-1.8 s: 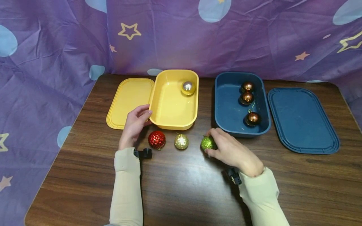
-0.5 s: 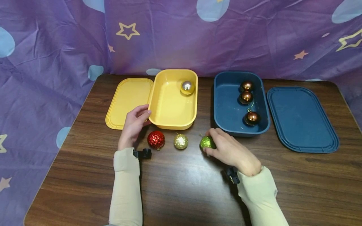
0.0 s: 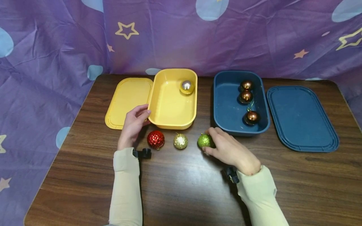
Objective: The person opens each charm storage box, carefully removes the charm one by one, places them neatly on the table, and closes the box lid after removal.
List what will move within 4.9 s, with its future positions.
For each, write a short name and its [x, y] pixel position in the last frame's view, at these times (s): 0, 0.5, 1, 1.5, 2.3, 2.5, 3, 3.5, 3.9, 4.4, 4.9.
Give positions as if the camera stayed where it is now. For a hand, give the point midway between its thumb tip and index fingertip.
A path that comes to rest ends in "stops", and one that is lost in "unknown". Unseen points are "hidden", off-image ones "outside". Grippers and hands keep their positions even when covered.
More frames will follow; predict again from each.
right hand: [209, 141] [208, 139] [208, 140] [210, 140] [215, 128] [216, 122] [214, 96] [201, 89] [193, 88] [190, 90] [189, 91]

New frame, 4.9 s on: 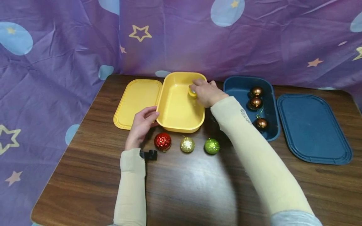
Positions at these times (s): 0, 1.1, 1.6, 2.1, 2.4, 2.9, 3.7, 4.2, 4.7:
large shiny silver-gold ball ornament: [193, 91] [193, 99] [192, 99] [193, 99] [191, 99] [189, 93] [201, 96] [216, 105] [232, 114]
right hand: [198, 94] [196, 99] [198, 102] [196, 100] [196, 100] [193, 96] [207, 98] [220, 108] [236, 117]

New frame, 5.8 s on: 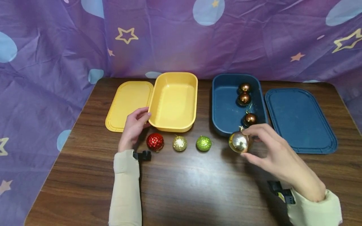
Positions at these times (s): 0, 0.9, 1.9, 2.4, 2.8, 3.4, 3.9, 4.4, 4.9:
large shiny silver-gold ball ornament: [239, 143] [235, 154] [234, 152] [235, 151] [234, 151] [236, 151] stops
right hand: [245, 144] [240, 154] [241, 151] [242, 148] [240, 149] [241, 148] [243, 147] [251, 143] [277, 118]

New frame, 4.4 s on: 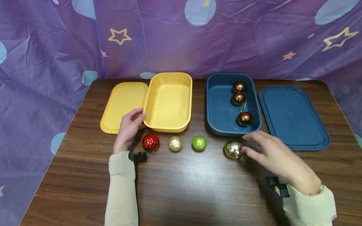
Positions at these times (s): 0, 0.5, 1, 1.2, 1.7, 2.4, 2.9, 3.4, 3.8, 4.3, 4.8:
left hand: [152, 112] [152, 112] [151, 111] [151, 111] [140, 107] [196, 91] [237, 103] [245, 113] [246, 112] [251, 116] [252, 123]
right hand: [246, 142] [270, 117] [265, 114] [263, 116] stops

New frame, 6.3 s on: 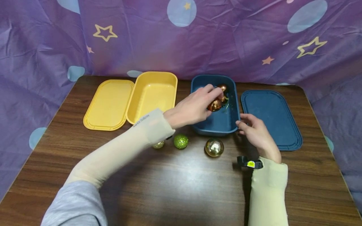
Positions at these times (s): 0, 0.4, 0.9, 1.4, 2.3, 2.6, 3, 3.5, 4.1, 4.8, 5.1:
shiny bronze ball ornament: [214, 104] [203, 109] [187, 120] [174, 139] [164, 161] [161, 163] [158, 164] stops
left hand: [220, 106] [209, 111] [194, 123] [181, 142] [170, 162] [168, 163] [165, 164] [166, 163] [166, 161] [163, 159] [161, 157]

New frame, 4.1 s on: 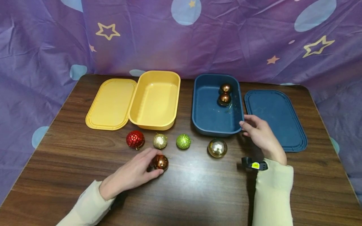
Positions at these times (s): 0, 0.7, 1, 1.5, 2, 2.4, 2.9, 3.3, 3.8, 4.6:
left hand: [169, 162] [166, 159] [164, 158] [165, 147] [174, 125] [191, 108] [213, 87] [223, 82] [231, 95] [230, 101]

